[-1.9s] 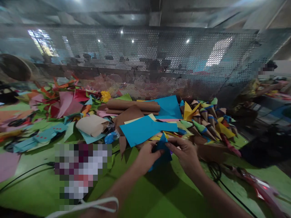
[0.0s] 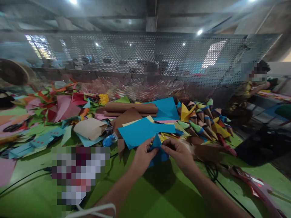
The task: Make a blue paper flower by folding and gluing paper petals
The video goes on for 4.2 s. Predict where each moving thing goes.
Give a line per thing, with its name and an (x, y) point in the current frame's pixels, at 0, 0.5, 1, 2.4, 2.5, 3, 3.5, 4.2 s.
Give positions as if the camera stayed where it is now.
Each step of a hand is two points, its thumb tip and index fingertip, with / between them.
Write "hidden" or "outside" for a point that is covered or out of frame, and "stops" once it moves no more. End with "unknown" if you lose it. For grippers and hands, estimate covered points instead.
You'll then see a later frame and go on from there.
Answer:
folded blue paper petal: (158, 150) (163, 154) (154, 144) (154, 150) (153, 150) (155, 147) (155, 144) (156, 145)
left hand: (162, 148)/(162, 140) (166, 157)/(169, 144) (157, 143)/(154, 147) unknown
right hand: (161, 146)/(163, 147) (165, 142)/(166, 144) (162, 146)/(166, 150) (165, 148)/(162, 144) (165, 149)/(162, 146) (164, 147)/(161, 142) (166, 143)/(163, 140) (163, 144)/(167, 151)

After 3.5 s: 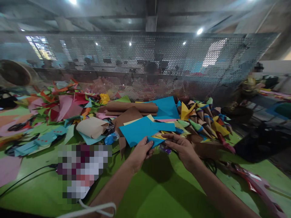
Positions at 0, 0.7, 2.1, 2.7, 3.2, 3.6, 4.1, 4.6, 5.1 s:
folded blue paper petal: (156, 142) (157, 142) (161, 137) (156, 139) (157, 140) (162, 149) (161, 140) (161, 142) (168, 145)
left hand: (157, 139)/(152, 144) (159, 142)/(156, 147) (146, 132)/(145, 141) (155, 138)/(148, 145) (156, 139)/(151, 147) (160, 147)/(157, 153) (160, 146)/(159, 153) (160, 147)/(155, 156) (162, 149)/(161, 155)
right hand: (166, 140)/(163, 137) (164, 142)/(168, 148) (164, 141)/(168, 146) (165, 139)/(166, 148) (166, 138)/(168, 146) (161, 145)/(164, 146) (162, 143)/(164, 143) (172, 133)/(174, 139) (164, 140)/(165, 142)

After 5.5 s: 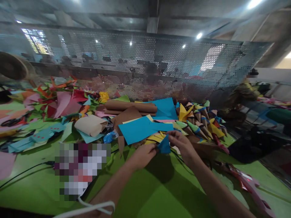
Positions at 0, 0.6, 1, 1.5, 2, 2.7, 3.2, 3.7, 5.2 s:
folded blue paper petal: (164, 145) (166, 143) (165, 143) (168, 139) (133, 154) stops
large blue paper sheet: (137, 129) (137, 129) (137, 129) (137, 129) (137, 129) (140, 124) (177, 199) (168, 205) (173, 194)
left hand: (158, 150)/(156, 156) (158, 144)/(155, 150) (156, 143)/(152, 148) (147, 139)/(147, 143) (184, 179)/(177, 174) (163, 155)/(163, 155) (156, 217)/(151, 180) outside/(169, 208) (159, 198)/(157, 206)
right hand: (169, 136)/(170, 137) (167, 138)/(168, 140) (170, 135)/(172, 138) (173, 135)/(176, 135) unknown

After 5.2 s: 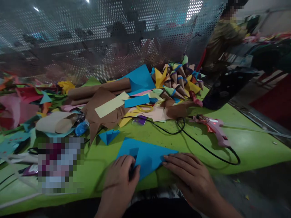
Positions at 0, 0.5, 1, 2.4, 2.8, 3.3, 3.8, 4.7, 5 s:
large blue paper sheet: (145, 157) (145, 155) (145, 156) (141, 156) (138, 157) (137, 158) (135, 164) (137, 173) (139, 175)
left hand: (136, 164)/(134, 170) (135, 163)/(132, 169) (134, 163)/(131, 169) (137, 168)/(147, 156) (155, 188)/(152, 167) (145, 193)/(149, 171) (124, 206)/(126, 188) (126, 193)/(131, 173) (135, 208)/(138, 176)
right hand: (175, 173)/(163, 165) (174, 172)/(163, 163) (175, 172)/(162, 161) (172, 170)/(160, 160) (165, 179)/(152, 166) (173, 174)/(165, 158) (172, 176)/(166, 159) (153, 182)/(142, 166) (150, 182)/(146, 166)

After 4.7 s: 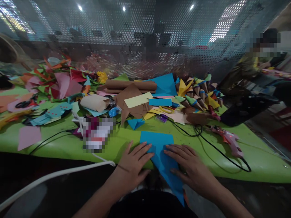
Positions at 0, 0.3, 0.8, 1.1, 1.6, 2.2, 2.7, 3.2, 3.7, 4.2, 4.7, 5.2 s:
large blue paper sheet: (161, 155) (165, 156) (160, 161) (153, 159) (163, 153) (164, 150) (162, 151) (161, 141) (162, 140) (162, 140) (160, 137) (154, 139)
left hand: (149, 168)/(155, 155) (160, 178)/(163, 157) (152, 156)/(160, 148) (152, 142)/(163, 140) (159, 159)/(160, 142) (157, 143)/(160, 133) (151, 147)/(156, 146) (152, 171)/(155, 149) (150, 143)/(148, 144) (151, 144)/(157, 138) (170, 173)/(171, 150) (161, 170)/(164, 148)
right hand: (172, 167)/(164, 152) (170, 165)/(167, 153) (169, 180)/(162, 162) (166, 170)/(161, 152) (166, 155)/(165, 141) (176, 158)/(173, 142) (183, 170)/(176, 154) (182, 152)/(179, 153) (179, 145)/(184, 152) (177, 145)/(180, 148) (179, 156)/(175, 143) (176, 168)/(168, 151)

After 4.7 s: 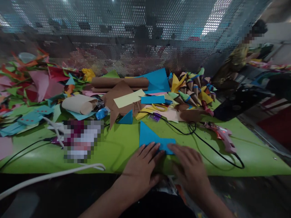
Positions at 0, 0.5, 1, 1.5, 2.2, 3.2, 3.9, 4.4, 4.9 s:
large blue paper sheet: (152, 138) (146, 141) (139, 138) (141, 137) (140, 141) (141, 144) (148, 145) (141, 142) (141, 141)
small blue paper strip: (153, 99) (153, 99) (153, 99) (149, 100) (129, 99) stops
blue utility knife: (168, 102) (168, 102) (168, 102) (163, 100) (157, 98) (181, 156) (183, 158) (182, 160) (179, 164)
left hand: (164, 177)/(164, 152) (154, 173)/(156, 151) (149, 164)/(150, 150) (148, 152)/(152, 141) (145, 154)/(149, 142) (140, 158)/(143, 159) (140, 146)/(148, 141) (154, 169)/(160, 150) (155, 170)/(160, 150)
right hand: (172, 158)/(168, 145) (170, 169)/(161, 153) (172, 138)/(166, 131) (158, 103)/(154, 98) (159, 102)/(159, 95) (192, 158)/(178, 149) (194, 161)/(179, 150) (192, 164)/(178, 152) (193, 171)/(178, 161)

